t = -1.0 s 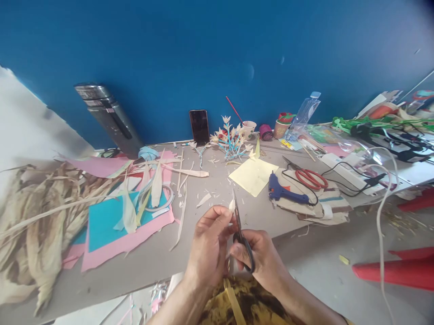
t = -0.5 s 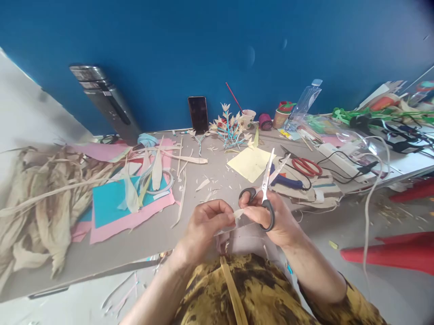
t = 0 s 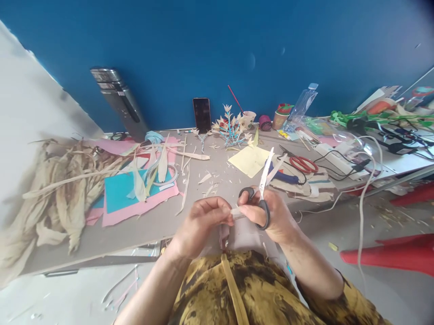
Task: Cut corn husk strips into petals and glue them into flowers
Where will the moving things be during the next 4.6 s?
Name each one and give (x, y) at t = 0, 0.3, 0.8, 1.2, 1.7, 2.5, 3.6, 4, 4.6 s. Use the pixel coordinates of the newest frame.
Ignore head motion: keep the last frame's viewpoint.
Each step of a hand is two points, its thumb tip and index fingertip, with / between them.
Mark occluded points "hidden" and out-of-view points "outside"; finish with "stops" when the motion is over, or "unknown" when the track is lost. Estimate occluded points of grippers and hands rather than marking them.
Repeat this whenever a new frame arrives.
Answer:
black-handled scissors: (260, 192) (263, 193) (264, 191) (258, 186) (256, 181) (250, 182) (248, 178) (246, 178) (241, 180)
small corn husk petal: (236, 212) (236, 210) (238, 208) (234, 203) (232, 197) (227, 198) (225, 185) (225, 182) (222, 181)
left hand: (230, 208)/(228, 219) (235, 209)/(235, 215) (232, 203)/(238, 210) (228, 194)/(231, 206) (226, 192)/(232, 203) (224, 195)/(227, 201) (226, 186)/(223, 191) (226, 187)/(224, 189) (225, 182)/(220, 189)
right hand: (240, 209)/(241, 206) (240, 209)/(243, 206) (241, 207)/(246, 206) (235, 203)/(242, 200) (233, 196)/(240, 197) (230, 195)/(236, 195) (232, 185)/(235, 183) (227, 183)/(232, 184) (224, 186)/(228, 185)

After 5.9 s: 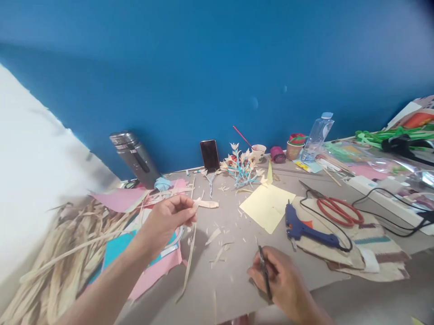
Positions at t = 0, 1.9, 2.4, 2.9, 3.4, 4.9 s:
black-handled scissors: hidden (266, 244) (217, 222) (222, 219) (228, 215) (228, 215)
left hand: (199, 210)/(194, 211) (214, 232)/(214, 234) (208, 231)/(212, 234) (212, 227)/(212, 237) (211, 226)/(208, 237) (207, 227)/(210, 232)

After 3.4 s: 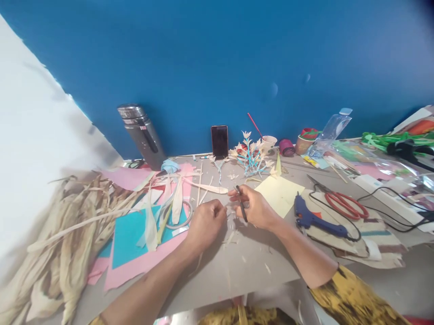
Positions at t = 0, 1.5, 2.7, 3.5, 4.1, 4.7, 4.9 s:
black-handled scissors: (241, 200) (241, 201) (247, 194) (244, 195) (229, 212) stops
small corn husk petal: hidden hidden (234, 204) (222, 201) (209, 192) (210, 191) (211, 195)
short corn husk strip: hidden hidden (233, 205) (224, 202) (212, 192) (212, 191) (214, 196)
left hand: (224, 209)/(221, 220) (220, 210)/(222, 216) (234, 210)/(228, 215) (221, 198)/(215, 203) (212, 192)/(207, 197) (212, 191)/(208, 198) (215, 196)/(210, 201)
right hand: (236, 209)/(233, 198) (236, 206)/(239, 207) (235, 202)/(237, 197) (230, 206)/(233, 202) (220, 230)/(231, 230) (223, 227)/(237, 232) (225, 231)/(236, 234)

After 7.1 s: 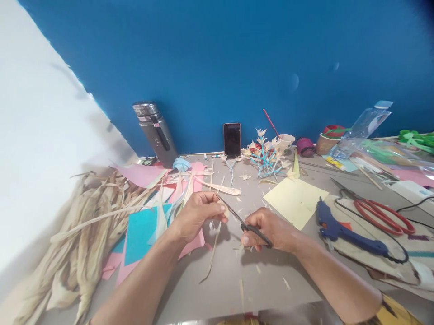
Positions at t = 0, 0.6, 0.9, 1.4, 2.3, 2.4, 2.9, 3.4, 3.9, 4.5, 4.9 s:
black-handled scissors: (244, 225) (244, 220) (244, 218) (258, 203) (244, 225) (243, 225) (243, 226) (244, 229) (258, 204) (263, 200) (263, 200)
small corn husk petal: (224, 209) (224, 203) (224, 203) (241, 218) (222, 204) (222, 204) (221, 207) (220, 209) (232, 205) (243, 213) (243, 215)
left hand: (227, 209)/(222, 212) (226, 203)/(222, 207) (227, 203)/(221, 208) (242, 220)/(238, 213) (225, 206)/(217, 210) (224, 206)/(218, 209) (222, 208)/(219, 208) (221, 211)/(219, 211) (232, 207)/(226, 210) (245, 216)/(239, 219) (241, 220)/(241, 220)
right hand: (238, 243)/(256, 249) (238, 238)/(256, 245) (237, 235)/(254, 241) (244, 216)/(244, 212) (244, 238)/(254, 252) (243, 239)/(255, 252) (241, 243)/(256, 253) (240, 248)/(258, 255) (242, 221)/(242, 211) (247, 213)/(248, 207) (247, 214)/(249, 209)

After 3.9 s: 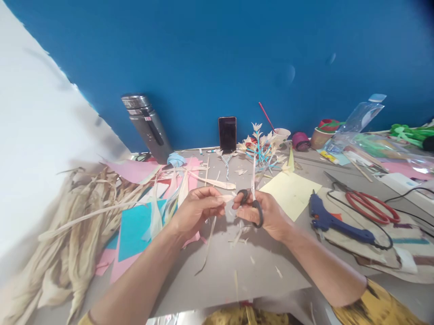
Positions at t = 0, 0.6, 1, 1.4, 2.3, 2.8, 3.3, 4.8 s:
black-handled scissors: (252, 198) (257, 193) (258, 194) (255, 194) (257, 193) (236, 205) (233, 210) (235, 210)
small corn husk petal: (227, 199) (238, 207) (237, 208) (238, 208) (239, 200) (223, 190) (222, 191) (224, 195)
left hand: (226, 201)/(220, 204) (239, 210)/(233, 212) (235, 214)/(236, 213) (237, 212)/(234, 213) (239, 206)/(235, 207) (229, 198)/(223, 201) (230, 198)/(222, 203) (231, 202)/(223, 206)
right hand: (236, 214)/(236, 205) (241, 206)/(242, 201) (241, 207)/(243, 203) (240, 207)/(244, 204) (240, 202)/(244, 200) (230, 213)/(236, 228) (226, 220)/(238, 237) (227, 220)/(243, 237)

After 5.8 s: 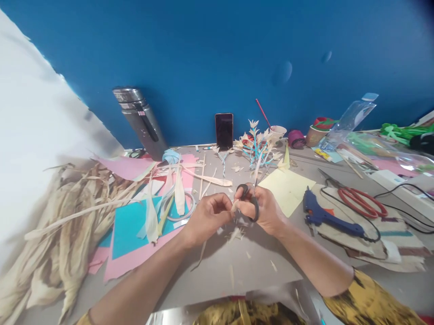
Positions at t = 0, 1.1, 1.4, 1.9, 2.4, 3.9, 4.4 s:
left hand: (236, 215)/(231, 214) (223, 206)/(230, 201) (232, 204)/(229, 209) (235, 203)/(231, 211) (234, 202)/(229, 210) (235, 204)/(231, 211) (231, 197)/(228, 206)
right hand: (237, 204)/(237, 198) (238, 200)/(241, 196) (236, 204)/(239, 200) (236, 205)/(238, 202) (248, 199)/(246, 197) (243, 202)/(244, 202) (241, 199)/(241, 196)

